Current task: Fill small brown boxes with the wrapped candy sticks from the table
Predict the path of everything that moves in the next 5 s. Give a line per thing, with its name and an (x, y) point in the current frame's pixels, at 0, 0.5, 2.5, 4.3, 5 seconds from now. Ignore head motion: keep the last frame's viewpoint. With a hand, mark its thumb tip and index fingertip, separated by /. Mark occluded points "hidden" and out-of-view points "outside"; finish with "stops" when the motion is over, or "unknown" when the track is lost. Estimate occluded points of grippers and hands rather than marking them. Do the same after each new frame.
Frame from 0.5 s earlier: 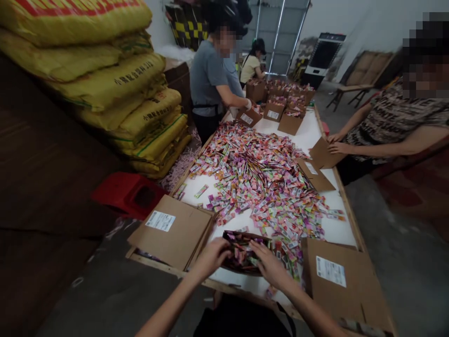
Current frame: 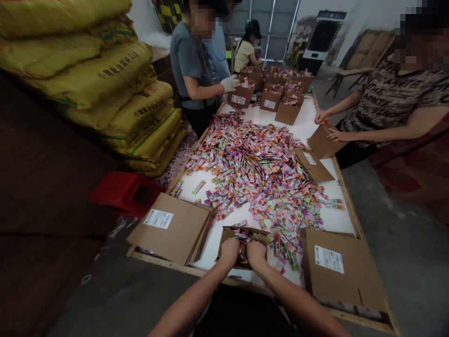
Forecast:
small brown cardboard box with white label: (243, 248) (243, 246) (241, 239) (314, 207) (314, 207)
small brown cardboard box with white label: (340, 269) (340, 269) (340, 269) (340, 267) (297, 262)
bunch of wrapped candy sticks: (243, 245) (243, 245) (243, 240) (316, 207) (316, 207)
left hand: (241, 246)/(237, 246) (231, 262)/(230, 260) (221, 234)/(222, 231) (206, 278)/(203, 278) (216, 268)/(215, 265)
right hand: (250, 246)/(250, 248) (254, 262)/(255, 262) unknown

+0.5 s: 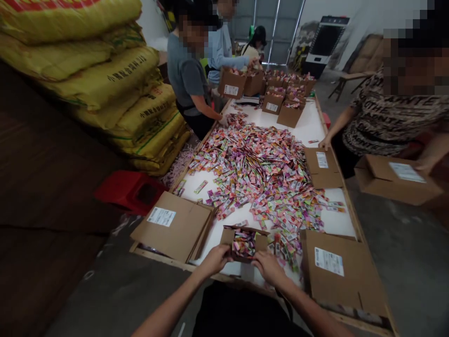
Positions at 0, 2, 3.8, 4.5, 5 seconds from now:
small brown cardboard box with white label: (243, 245) (243, 239) (315, 208) stops
small brown cardboard box with white label: (340, 270) (340, 270) (341, 270) (296, 263) (257, 257)
bunch of wrapped candy sticks: (243, 244) (243, 239) (317, 208) stops
left hand: (231, 260)/(230, 258) (222, 233)/(222, 230) (206, 275)/(204, 276) (216, 265)/(215, 263) (223, 249)/(218, 240)

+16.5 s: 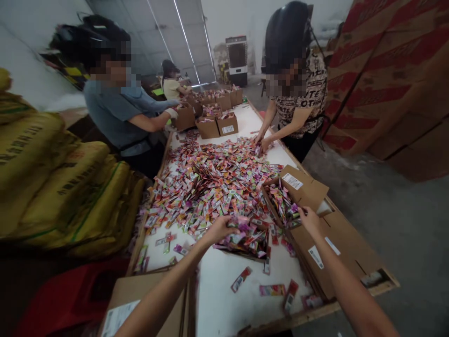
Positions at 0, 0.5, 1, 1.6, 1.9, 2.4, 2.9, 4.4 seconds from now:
small brown cardboard box with white label: (246, 241) (250, 241) (244, 244) (244, 242) (255, 242) (266, 222) (262, 225) (263, 224)
bunch of wrapped candy sticks: (247, 237) (251, 237) (250, 241) (247, 239) (257, 239) (268, 219) (264, 223) (264, 220)
left hand: (240, 230)/(238, 229) (234, 240)/(227, 220) (245, 251)/(243, 234) (213, 215)/(214, 210) (233, 237)/(237, 227) (246, 206)/(250, 202) (257, 213)/(254, 212) (243, 209)/(239, 194)
right hand: (299, 208)/(299, 209) (298, 216)/(305, 216) (276, 232)/(289, 229) (267, 248)/(264, 254) (277, 251)/(271, 258) (276, 240)/(282, 235) (266, 234)/(266, 234) (269, 234)/(270, 238)

